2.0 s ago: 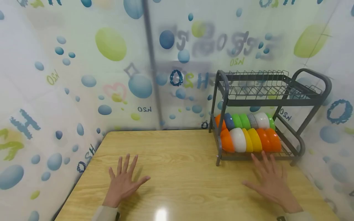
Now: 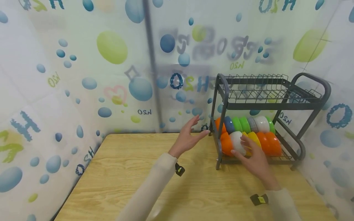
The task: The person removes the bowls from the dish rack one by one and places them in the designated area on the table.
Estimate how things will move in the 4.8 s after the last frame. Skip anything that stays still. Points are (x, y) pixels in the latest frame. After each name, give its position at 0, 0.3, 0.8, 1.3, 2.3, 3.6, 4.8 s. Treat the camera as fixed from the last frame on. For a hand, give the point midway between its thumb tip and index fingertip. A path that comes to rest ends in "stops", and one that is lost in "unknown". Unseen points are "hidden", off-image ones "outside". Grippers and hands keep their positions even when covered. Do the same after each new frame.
orange plastic bowl: (227, 144) (227, 144) (227, 144) (226, 143) (230, 141) (236, 135) (219, 140)
left hand: (201, 123) (213, 117) (224, 116) (222, 116) (222, 117) (222, 116) (204, 134)
right hand: (234, 143) (231, 143) (227, 144) (227, 145) (236, 141) (243, 138) (228, 148)

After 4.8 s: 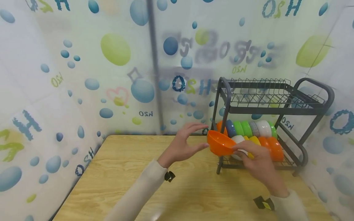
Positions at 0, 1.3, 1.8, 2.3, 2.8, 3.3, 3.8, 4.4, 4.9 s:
orange plastic bowl: (221, 144) (203, 150) (193, 139) (177, 131) (163, 134) (155, 137) (153, 141) stops
left hand: (205, 137) (194, 162) (186, 151) (173, 142) (160, 142) (152, 145) (150, 148) (151, 149) (154, 147)
right hand: (230, 152) (210, 159) (215, 144) (225, 126) (221, 121) stops

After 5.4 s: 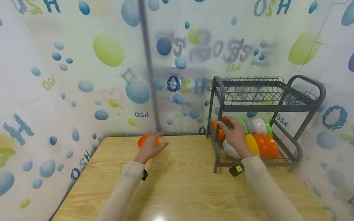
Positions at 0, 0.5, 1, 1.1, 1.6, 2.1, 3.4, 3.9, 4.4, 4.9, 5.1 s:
white plastic bowl: (230, 149) (230, 149) (230, 149) (230, 149) (230, 149) (232, 146) (231, 146) (231, 146) (232, 141) (234, 137) (234, 138)
left hand: (164, 139) (183, 131) (198, 122) (202, 119) (216, 113) (222, 114) stops
right hand: (217, 119) (217, 120) (220, 125) (222, 127) (232, 136) (237, 139) (238, 143) (238, 143) (239, 139) (242, 139) (243, 140)

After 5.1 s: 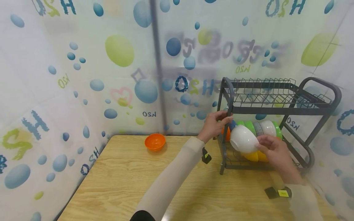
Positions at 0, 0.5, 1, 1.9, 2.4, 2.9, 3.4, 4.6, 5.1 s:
white plastic bowl: (244, 139) (242, 141) (231, 142) (213, 152) (213, 151) (206, 143) (195, 135) (181, 138) (180, 140)
left hand: (230, 116) (222, 117) (216, 129) (207, 167) (205, 164) (200, 156) (192, 147) (180, 145) (179, 148)
right hand: (252, 142) (252, 145) (241, 150) (224, 162) (219, 160) (218, 146) (227, 130) (224, 120) (224, 120)

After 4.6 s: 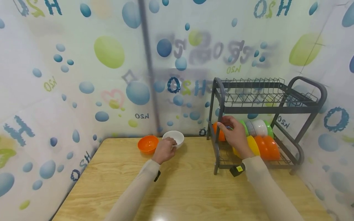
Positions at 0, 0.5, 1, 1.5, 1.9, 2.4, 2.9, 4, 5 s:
left hand: (173, 146) (172, 149) (172, 149) (177, 144) (184, 139) (197, 129) (211, 119) (222, 117) (221, 118)
right hand: (216, 121) (216, 120) (216, 120) (216, 121) (217, 121) (217, 121) (222, 126) (241, 141) (246, 144)

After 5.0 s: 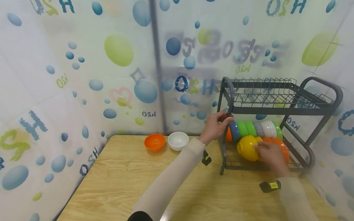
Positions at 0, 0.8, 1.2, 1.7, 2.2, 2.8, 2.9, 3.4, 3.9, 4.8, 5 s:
yellow plastic bowl: (248, 148) (245, 142) (247, 142) (245, 142) (231, 145) (213, 152) (212, 152) (205, 153) (203, 146) (199, 133) (199, 133)
left hand: (230, 118) (230, 118) (230, 118) (221, 119) (214, 132) (210, 160) (207, 163) (199, 167) (198, 159) (198, 143) (200, 142)
right hand: (255, 145) (252, 140) (253, 141) (252, 145) (239, 152) (222, 162) (220, 162) (213, 163) (215, 148) (228, 118) (228, 117)

